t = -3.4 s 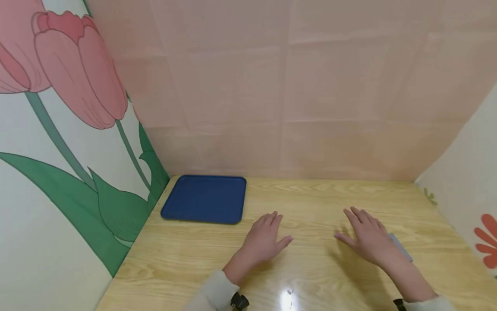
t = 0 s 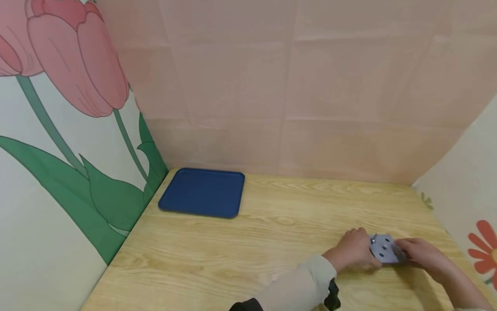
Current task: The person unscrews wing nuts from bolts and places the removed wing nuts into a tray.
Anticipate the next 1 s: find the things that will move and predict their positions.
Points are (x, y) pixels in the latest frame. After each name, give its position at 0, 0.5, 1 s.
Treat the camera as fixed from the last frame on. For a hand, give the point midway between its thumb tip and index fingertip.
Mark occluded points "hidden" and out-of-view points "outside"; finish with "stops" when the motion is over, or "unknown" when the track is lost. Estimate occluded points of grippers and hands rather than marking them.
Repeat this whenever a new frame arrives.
grey metal plate with holes and bolt: (386, 249) (366, 237) (337, 231)
small metal wing nut: (374, 241) (357, 227) (326, 222)
left hand: (384, 253) (365, 235) (336, 225)
right hand: (404, 244) (383, 236) (354, 226)

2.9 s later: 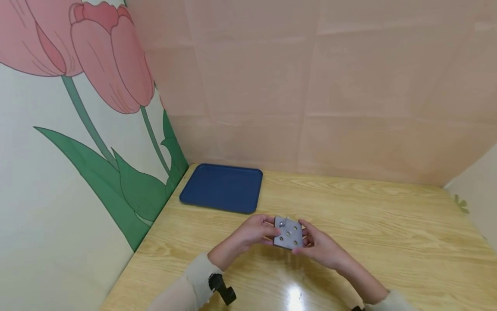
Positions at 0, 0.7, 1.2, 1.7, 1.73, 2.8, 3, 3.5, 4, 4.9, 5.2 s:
grey metal plate with holes and bolt: (288, 233) (286, 235) (286, 238) (287, 238) (287, 238) (288, 241) stops
left hand: (290, 230) (289, 230) (290, 231) (291, 231) (291, 231) (293, 233) (293, 233) (294, 234) (294, 237) stops
right hand: (305, 235) (304, 233) (299, 230) (297, 229) (297, 229) (295, 231) (294, 230) (297, 228) stops

